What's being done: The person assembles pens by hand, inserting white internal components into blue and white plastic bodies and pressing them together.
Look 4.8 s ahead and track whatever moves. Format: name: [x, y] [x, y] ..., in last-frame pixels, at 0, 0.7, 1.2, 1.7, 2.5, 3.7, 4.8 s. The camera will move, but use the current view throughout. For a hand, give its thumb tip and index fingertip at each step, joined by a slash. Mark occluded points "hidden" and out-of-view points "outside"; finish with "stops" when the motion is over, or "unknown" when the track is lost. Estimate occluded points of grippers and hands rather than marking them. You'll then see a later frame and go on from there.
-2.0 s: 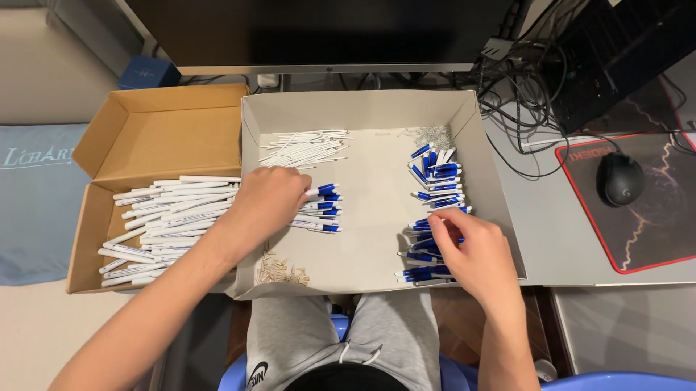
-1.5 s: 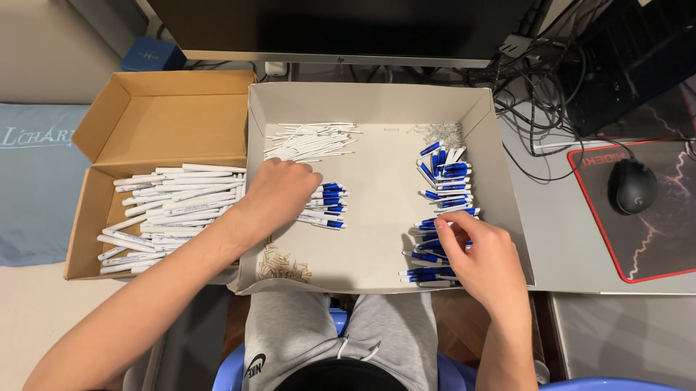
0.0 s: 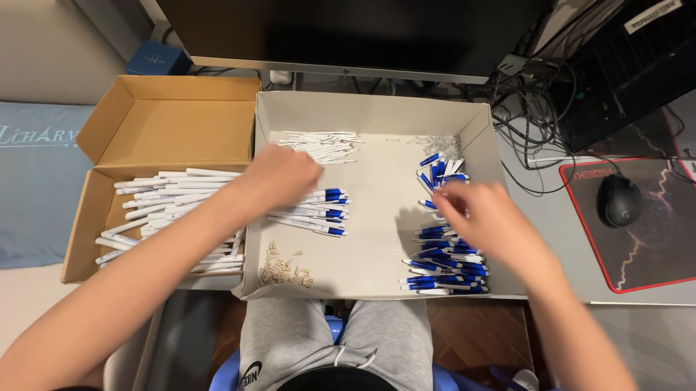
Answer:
thin white ink refill: hidden hidden [347, 225] [359, 244] [360, 248] [382, 250] [431, 212]
small metal spring: hidden hidden [399, 215] [385, 240] [379, 249] [401, 249] hidden
left hand: [309, 184]/[302, 185] [312, 168]/[312, 167] [350, 222]/[351, 222] [349, 248]/[354, 242] [352, 250]/[361, 249] [368, 251]/[372, 250] [196, 211]/[198, 211]
right hand: [440, 200]/[434, 198] [404, 144]/[404, 138] [412, 224]/[404, 217] [397, 244]/[390, 245] [391, 251]/[383, 250] [391, 250]/[378, 248] [434, 216]/[416, 221]

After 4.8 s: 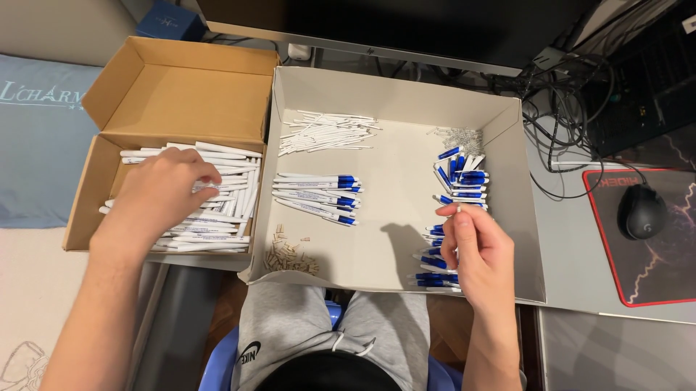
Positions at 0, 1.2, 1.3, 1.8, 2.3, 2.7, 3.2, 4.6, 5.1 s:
thin white ink refill: [459, 210] [419, 227] [417, 226] [421, 232] hidden hidden hidden hidden hidden
white pen barrel: hidden [364, 222] [363, 222] [363, 230] [357, 226] [322, 196] [313, 189] [321, 211] [320, 209]
left hand: [210, 187]/[212, 187] [335, 224]/[357, 216] [336, 226]/[355, 217] [344, 239]/[363, 227] [344, 233]/[358, 224] [324, 213]/[325, 200] [313, 211]/[319, 200] [339, 236]/[321, 234] [338, 232]/[320, 235]
right hand: [462, 214]/[441, 218] [430, 232]/[421, 224] [429, 232]/[420, 228] [427, 240]/[410, 222] [403, 240]/[394, 202] [357, 240]/[349, 233] [305, 239]/[313, 242] [440, 172]/[450, 173] [433, 165]/[444, 161]

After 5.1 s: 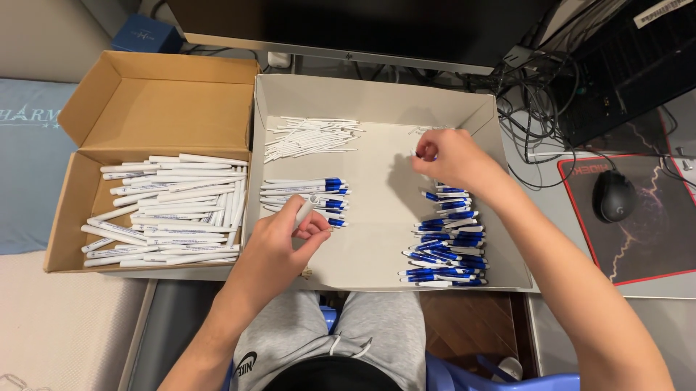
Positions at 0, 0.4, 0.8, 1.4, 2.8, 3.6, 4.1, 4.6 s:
white pen barrel: [303, 212] [304, 212] [325, 218] [349, 244] [322, 231] [332, 241] stops
small beige plunger piece: [331, 229] [340, 223] [360, 232] hidden hidden hidden hidden hidden
blue pen top with white clip: [419, 154] [403, 214] [392, 236] [387, 250] [373, 251] [376, 251] [375, 250] [376, 244]
left hand: [323, 233]/[305, 236] [329, 228]/[307, 237] [352, 232]/[327, 243] [353, 255]/[345, 253] [354, 243]/[331, 251] [358, 246]/[328, 258] [359, 249]/[328, 260] [368, 250]/[329, 257]
right hand: [412, 163]/[422, 159] [407, 229]/[399, 208] [391, 247]/[378, 236] [372, 258]/[361, 253] [369, 258]/[355, 248] [370, 257]/[356, 247] [370, 257]/[356, 245] [371, 252]/[358, 234]

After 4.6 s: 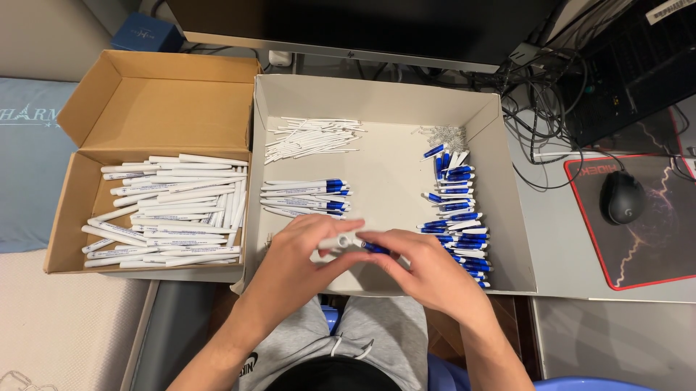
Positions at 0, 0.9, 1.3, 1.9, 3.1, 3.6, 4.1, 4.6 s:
white pen barrel: [334, 242] [344, 225] [345, 229] [347, 239] [355, 244] [352, 242] [357, 246] [356, 245]
blue pen top with white clip: [376, 248] [397, 225] [395, 229] [389, 238] [379, 243] stops
left hand: [367, 255]/[327, 261] [345, 230]/[348, 223] [347, 231]/[348, 223] [351, 243]/[361, 234] [359, 249]/[366, 236] [361, 253]/[367, 232] [364, 251]/[362, 243] [367, 259]/[361, 240]
right hand: [370, 256]/[357, 237] [393, 229]/[384, 215] [387, 234]/[379, 221] [385, 242]/[375, 237] [382, 239]/[383, 261] [385, 244]/[377, 232] [386, 236]/[402, 271] [382, 242]/[378, 250]

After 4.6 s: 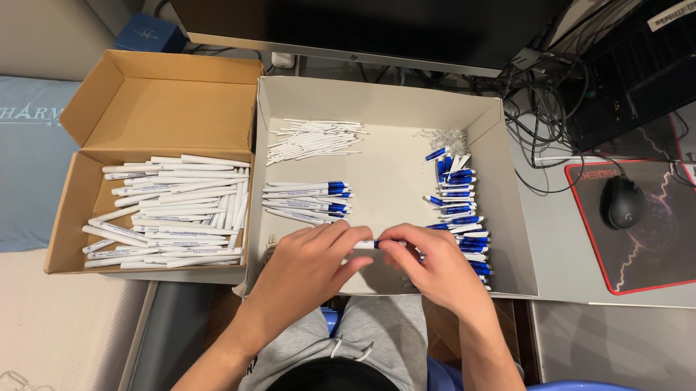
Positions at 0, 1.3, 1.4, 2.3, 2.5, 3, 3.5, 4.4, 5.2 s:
white pen barrel: [359, 245] [355, 243] [354, 244] [360, 249] [362, 252] [326, 200] [317, 192] hidden hidden
blue pen top with white clip: [381, 244] [386, 244] [384, 244] [384, 245] [378, 251] [356, 197] [332, 189] hidden hidden
left hand: [369, 259]/[363, 241] [364, 246]/[355, 243] [369, 257]/[362, 236] [360, 255]/[364, 244] [357, 254]/[359, 250] [323, 208]/[331, 195] [278, 194]/[296, 203] [237, 143]/[231, 144] [198, 203]/[190, 203]
right hand: [384, 242]/[380, 251] [383, 252]/[379, 244] [381, 251]/[379, 242] [383, 248]/[379, 251] [383, 248]/[384, 265] [433, 220]/[403, 221] [453, 237]/[443, 245] [450, 238]/[439, 245] [445, 241]/[435, 249]

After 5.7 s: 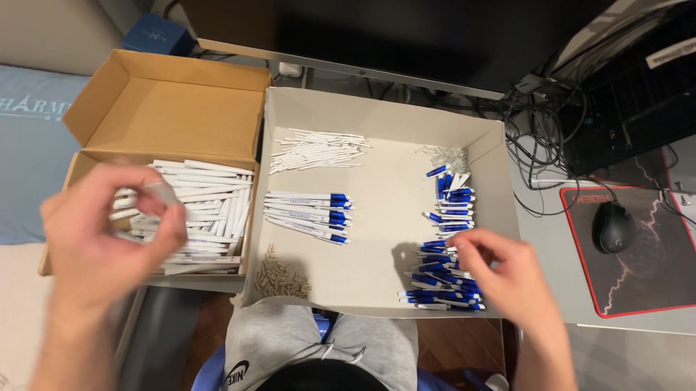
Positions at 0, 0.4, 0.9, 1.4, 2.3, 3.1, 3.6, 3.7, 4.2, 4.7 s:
white pen barrel: [161, 193] [311, 232] [293, 216] [301, 222] [314, 257] [314, 260] [316, 260] stops
left hand: [175, 196]/[162, 192] [308, 243]/[310, 227] [289, 226]/[308, 218] [307, 240]/[313, 229] [316, 260]/[330, 250] [314, 263]/[325, 257] [315, 259]/[322, 257] [315, 261]/[323, 256] [321, 257]/[330, 257] [323, 254]/[335, 257]
right hand: [461, 245]/[449, 248] [438, 193]/[436, 203] [362, 167]/[363, 166] [395, 184]/[409, 185] [427, 148]/[423, 144] [419, 150]/[420, 151] [417, 149]/[419, 152] [415, 148]/[416, 145] [399, 215]/[394, 208] [394, 224]/[388, 216]

